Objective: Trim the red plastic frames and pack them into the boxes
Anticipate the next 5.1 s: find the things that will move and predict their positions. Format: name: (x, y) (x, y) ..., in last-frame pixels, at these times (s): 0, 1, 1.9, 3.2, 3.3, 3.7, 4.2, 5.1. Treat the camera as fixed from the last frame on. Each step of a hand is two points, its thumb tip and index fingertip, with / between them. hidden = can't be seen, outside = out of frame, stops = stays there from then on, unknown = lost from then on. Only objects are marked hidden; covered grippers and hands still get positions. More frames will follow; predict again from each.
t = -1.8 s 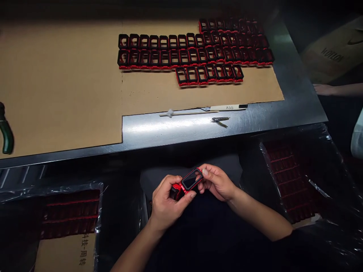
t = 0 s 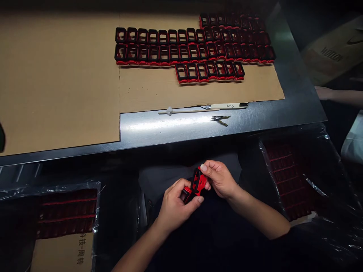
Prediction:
red and black plastic frame: (199, 181) (185, 174) (195, 191) (192, 190) (192, 190) (193, 190) (188, 190) (191, 183)
red and black plastic frame: (186, 194) (172, 183) (182, 196) (178, 195) (178, 195) (180, 195) (175, 194) (180, 191)
metal nail clipper: (220, 119) (222, 122) (210, 192) (206, 194) (206, 194) (206, 195) (199, 194) (215, 116)
left hand: (200, 195)/(192, 194) (191, 187)/(179, 160) (201, 212)/(187, 175) (198, 211)/(184, 175) (198, 211)/(184, 175) (200, 209)/(187, 175) (193, 212)/(180, 174) (193, 193)/(185, 171)
right hand: (200, 164)/(204, 175) (219, 125)/(224, 114) (207, 202)/(206, 201) (204, 205)/(202, 203) (203, 206)/(202, 203) (204, 207)/(200, 203) (203, 196)/(201, 196) (195, 194)/(192, 173)

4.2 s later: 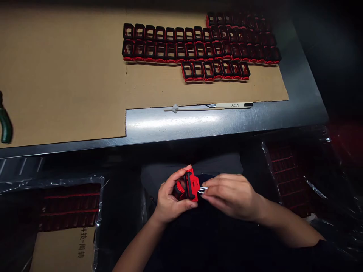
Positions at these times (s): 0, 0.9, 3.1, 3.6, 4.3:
red and black plastic frame: (192, 186) (195, 179) hidden hidden hidden
red and black plastic frame: (179, 189) (184, 187) hidden (190, 174) (190, 179)
metal nail clipper: (204, 190) (219, 115) stops
left hand: (196, 207)/(185, 170) (196, 190)/(190, 167) unknown
right hand: (207, 192)/(206, 192) (199, 190)/(196, 170) unknown

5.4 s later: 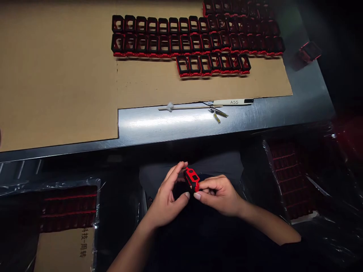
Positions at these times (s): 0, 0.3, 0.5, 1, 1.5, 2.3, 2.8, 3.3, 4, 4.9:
red and black plastic frame: (192, 180) (191, 179) (190, 181) (191, 182) (192, 185) (195, 186) (195, 193) (194, 188) (183, 185) (197, 188)
metal nail clipper: (217, 113) (217, 113) (217, 113) (217, 113) (217, 113) (217, 113) (217, 113) (217, 113) (217, 113) (212, 193)
left hand: (187, 190)/(185, 162) (195, 195)/(185, 164) (196, 194)/(185, 165) (195, 193)/(187, 166) (193, 194)/(190, 167) (190, 189)/(186, 187) (193, 206)/(176, 168) (192, 197)/(181, 166) (192, 197)/(175, 169) (194, 197)/(195, 171)
right hand: (194, 195)/(197, 200) (194, 195)/(197, 202) (194, 195)/(193, 201) (195, 196)/(193, 200) (199, 191)/(193, 187) (197, 195)/(198, 188) (204, 183)/(198, 183) (200, 193)/(199, 184) (225, 148)/(221, 143) (213, 201)/(210, 200)

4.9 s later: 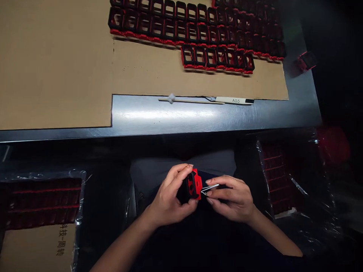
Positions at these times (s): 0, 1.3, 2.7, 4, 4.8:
red and black plastic frame: (195, 184) (193, 187) (188, 193) (191, 198) (193, 200)
metal nail clipper: (210, 189) (207, 194) (218, 120) stops
left hand: (191, 193)/(195, 166) (194, 198)/(194, 169) (192, 201)/(181, 187) (197, 206)/(190, 190) (197, 205)/(192, 193)
right hand: (210, 197)/(207, 196) (203, 203)/(198, 202) (191, 189)/(183, 191) (195, 194)/(199, 202) (198, 197)/(196, 204)

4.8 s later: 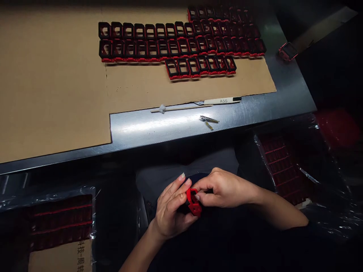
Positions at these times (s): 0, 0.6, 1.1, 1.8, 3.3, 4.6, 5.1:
red and black plastic frame: (193, 202) (190, 203) (180, 196) (182, 195) (170, 194) hidden hidden
left hand: (199, 206)/(190, 195) (200, 209)/(183, 193) (194, 213)/(176, 180) (194, 207)/(177, 180) (167, 201)/(171, 173) unknown
right hand: (198, 198)/(197, 205) (204, 169)/(201, 173) (189, 202)/(184, 198) (190, 203)/(188, 193) (178, 204)/(180, 195) (210, 129)/(206, 130) (220, 79)/(216, 67)

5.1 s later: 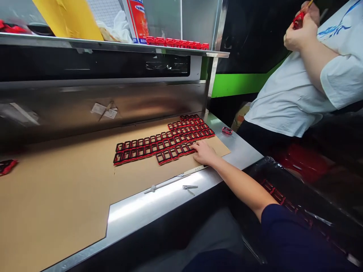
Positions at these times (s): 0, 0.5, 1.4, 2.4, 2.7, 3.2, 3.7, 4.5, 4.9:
red and black plastic frame: (196, 146) (174, 249) (177, 266) (180, 261) (180, 270) (181, 268) (181, 269) outside outside
red and black plastic frame: (190, 148) (173, 271) hidden outside outside outside outside stops
right hand: (194, 156)/(190, 150) (183, 264)/(175, 260) (186, 249)/(182, 263) (186, 270)/(184, 270) outside (190, 254)/(188, 257) (187, 270)/(185, 263) outside outside/(182, 271)

